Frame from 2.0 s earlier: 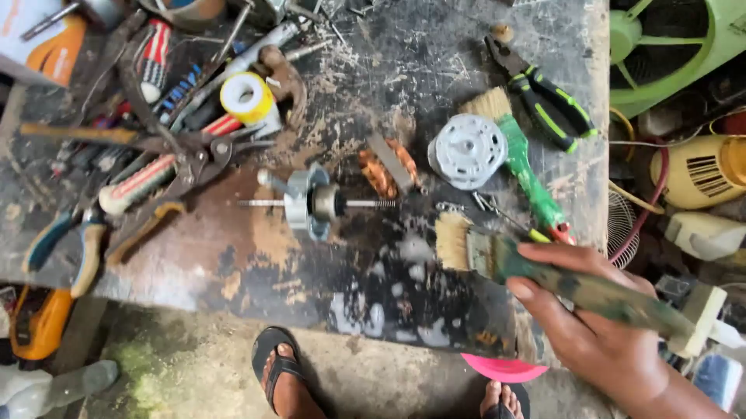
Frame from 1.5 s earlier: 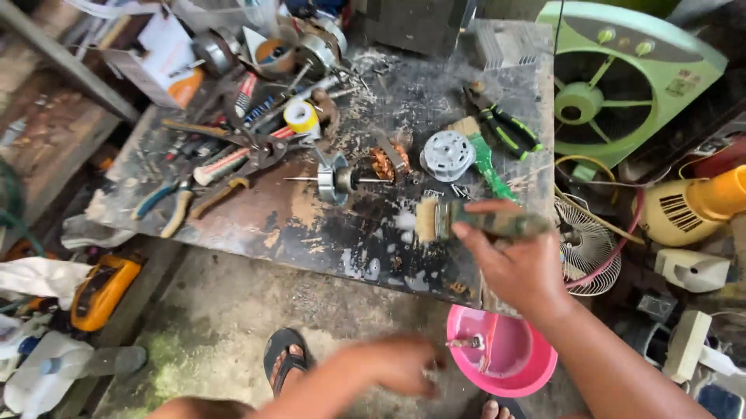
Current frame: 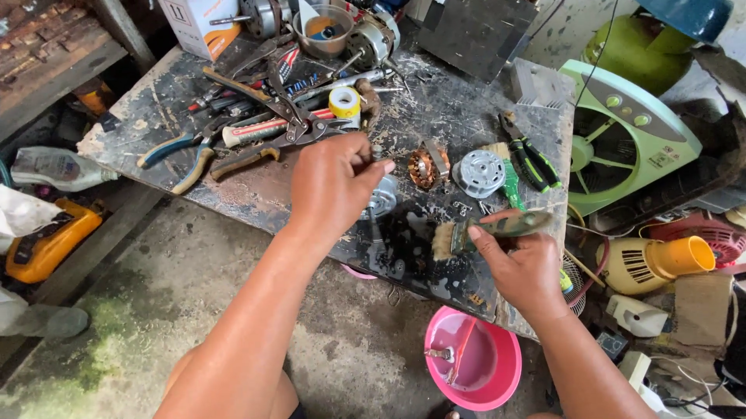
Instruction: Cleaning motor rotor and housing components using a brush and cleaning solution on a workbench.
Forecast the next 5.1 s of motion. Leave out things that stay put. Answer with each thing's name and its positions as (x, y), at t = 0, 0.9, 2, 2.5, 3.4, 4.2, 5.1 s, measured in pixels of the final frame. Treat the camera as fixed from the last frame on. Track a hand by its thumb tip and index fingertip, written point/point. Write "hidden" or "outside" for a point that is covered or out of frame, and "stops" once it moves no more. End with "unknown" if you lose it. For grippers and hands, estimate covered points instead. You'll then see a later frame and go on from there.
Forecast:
paintbrush with dark green handle: (487, 230) (471, 214) (463, 171) (459, 179) (473, 180) (511, 185) (491, 194)
motor rotor with shaft and metal end housing: (379, 196) (398, 203) (398, 210) stops
left hand: (386, 170)/(375, 171) (408, 173)/(402, 176) (396, 170)/(401, 161) (396, 166)/(400, 157) (401, 168)/(397, 145) (403, 175)/(397, 144) (398, 170)/(398, 146)
right hand: (476, 227)/(485, 226) (450, 209)/(466, 212) (456, 167)/(464, 178) (440, 172)/(455, 177) (430, 174)/(446, 179) (476, 183)/(488, 189) (463, 190)/(471, 187)

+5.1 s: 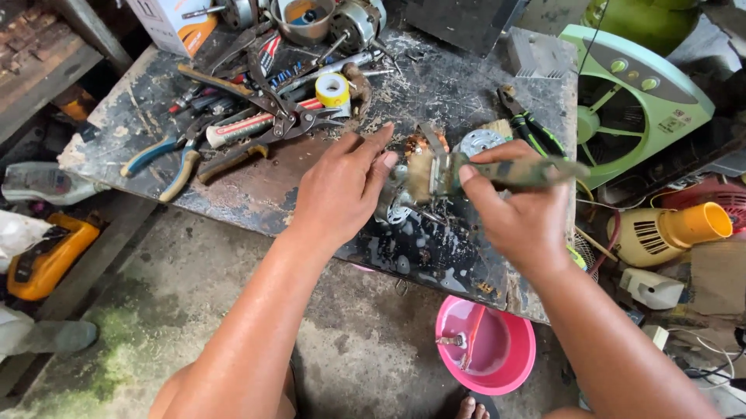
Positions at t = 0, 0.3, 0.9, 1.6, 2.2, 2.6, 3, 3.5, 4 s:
paintbrush with dark green handle: (492, 173) (494, 163) (474, 163) (473, 154) (491, 168) (485, 170) (481, 172) (474, 175) (491, 148)
left hand: (389, 155)/(388, 130) (390, 151)/(389, 129) (388, 153)/(390, 127) (393, 148)/(375, 144) (383, 140)/(369, 157) (376, 179)/(367, 186) (378, 170)/(370, 173) (391, 135)/(377, 151) (390, 155)/(384, 153)
right hand: (462, 172)/(470, 167) (463, 159)/(475, 159) (435, 161)/(453, 156) (454, 152)/(460, 152) (459, 167)/(473, 162) unknown

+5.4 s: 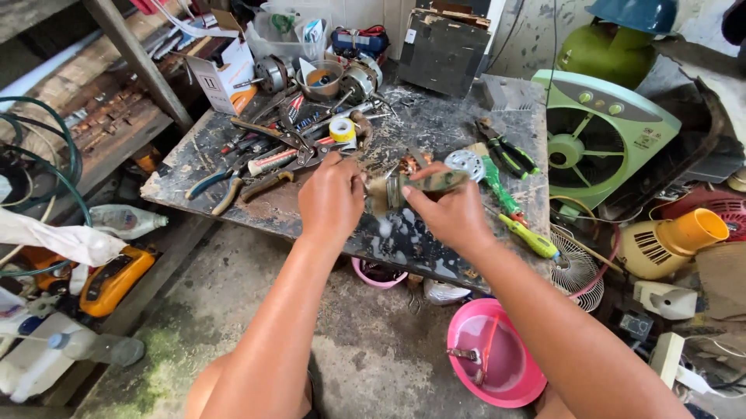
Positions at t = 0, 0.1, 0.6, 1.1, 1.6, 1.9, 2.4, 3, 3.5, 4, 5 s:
paintbrush with dark green handle: (415, 186) (414, 188) (430, 206) (422, 211) (429, 206) (419, 202) (441, 197) (422, 204) (424, 215) (489, 337) (501, 368)
motor rotor with shaft and metal end housing: (367, 196) (369, 195) (381, 193) (373, 192) (382, 208) (368, 205) (375, 201) (376, 203) (378, 206) stops
left hand: (360, 182)/(359, 182) (360, 185)/(360, 185) (366, 188)/(360, 192) (365, 180)/(360, 184) (383, 178)/(370, 182) (371, 174)/(369, 173) (381, 173)/(374, 173) (384, 174)/(374, 177) (380, 176)/(371, 181) (386, 183)/(366, 192) (373, 184)/(362, 188)
right hand: (404, 194)/(409, 185) (402, 198)/(410, 186) (413, 216)/(420, 206) (409, 214)/(420, 203) (416, 205)/(425, 198) (406, 202)/(418, 194) (424, 196)/(440, 190) (409, 199)/(419, 199) (414, 213)/(425, 208) (467, 333)/(479, 321) (501, 373)/(503, 366)

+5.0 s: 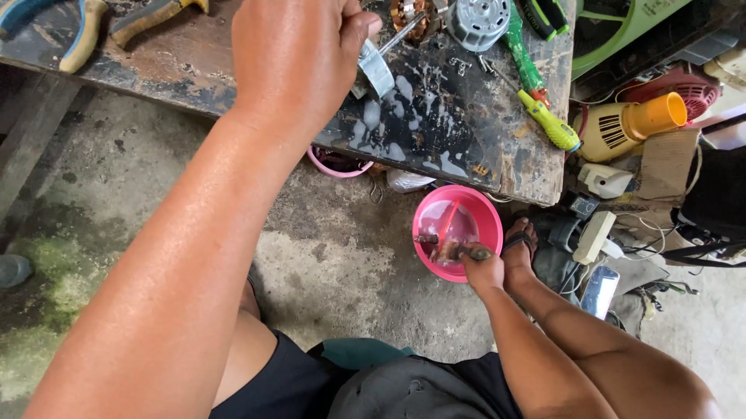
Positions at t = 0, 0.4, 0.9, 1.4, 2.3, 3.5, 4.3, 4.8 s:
paintbrush with dark green handle: (464, 251) (492, 246) (603, 199) (520, 29) (523, 56) (494, 103) (549, 81) (521, 77)
motor rotor with shaft and metal end housing: (373, 70) (378, 71) (391, 75) (391, 80) (397, 81) (397, 71) (399, 73) (414, 97)
left hand: (371, 22)/(354, 28) (376, 14)/(359, 7) (407, 2)/(388, 12) (400, 18)/(382, 32) (402, 22)/(387, 33) (393, 38)/(378, 41) (405, 16)/(388, 23) (415, 30)/(402, 39)
right hand: (464, 256)/(465, 250) (491, 246)/(492, 244) (583, 195)/(592, 179) (492, 28)/(494, 16) (496, 62)/(504, 45) (489, 108)/(496, 87) (527, 83)/(530, 65) (509, 76)/(509, 61)

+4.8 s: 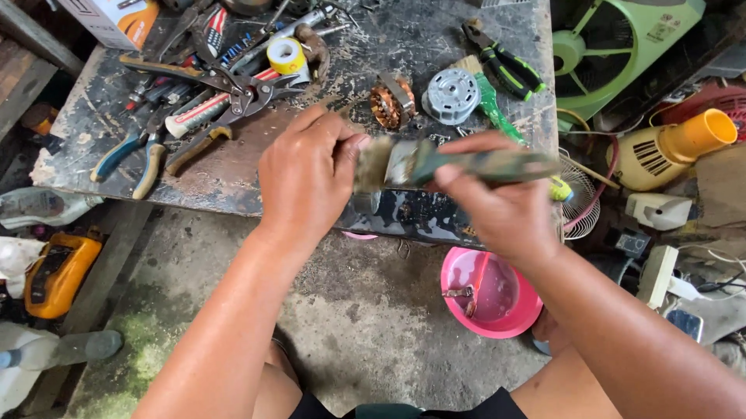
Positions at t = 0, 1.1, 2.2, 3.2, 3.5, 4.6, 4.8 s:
paintbrush with dark green handle: (452, 165) (469, 162) (432, 217) (393, 253) (386, 239) (397, 251) (398, 231)
motor rotor with shaft and metal end housing: (368, 192) (365, 190) (367, 172) (371, 168) stops
left hand: (360, 141)/(350, 151) (363, 135)/(353, 143) (357, 126)/(346, 132) (359, 121)/(342, 138) stops
right hand: (441, 167)/(440, 154) (459, 161)/(461, 146) (419, 234)/(419, 213) (377, 248)/(407, 263) (374, 244)/(400, 258) (385, 247)/(400, 255) (390, 236)/(397, 237)

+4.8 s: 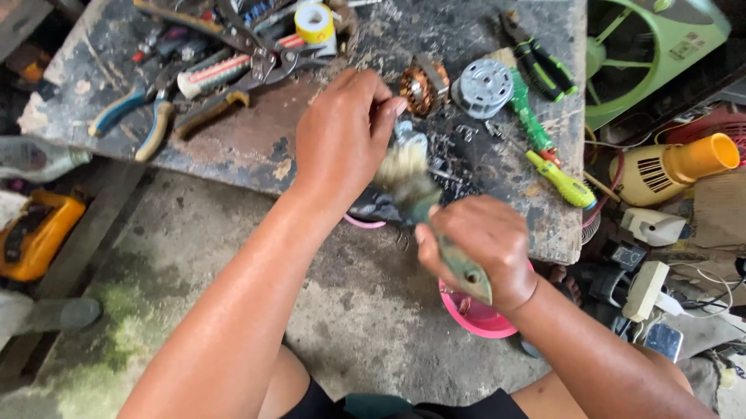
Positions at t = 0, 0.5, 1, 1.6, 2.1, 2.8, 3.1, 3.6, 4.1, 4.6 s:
paintbrush with dark green handle: (434, 221) (503, 156) (513, 161) (504, 147) (509, 154) (491, 166) (487, 168) (488, 172) (463, 196) (428, 229)
left hand: (401, 101)/(382, 116) (396, 95)/(384, 108) (394, 95)/(393, 103) (385, 91)/(390, 95) (388, 92)/(388, 94) (391, 94)/(389, 96) (393, 93)/(390, 99) (389, 96)/(389, 100) (391, 95)/(389, 99) (393, 90)/(389, 100)
right hand: (426, 225)/(431, 227) (499, 161)/(499, 146) (507, 159)/(505, 148) (504, 152)/(505, 142) (502, 153)/(502, 147) (488, 151)/(490, 160) (482, 152)/(486, 160) (487, 159)/(490, 166) (459, 198)/(458, 199) (419, 235)/(430, 243)

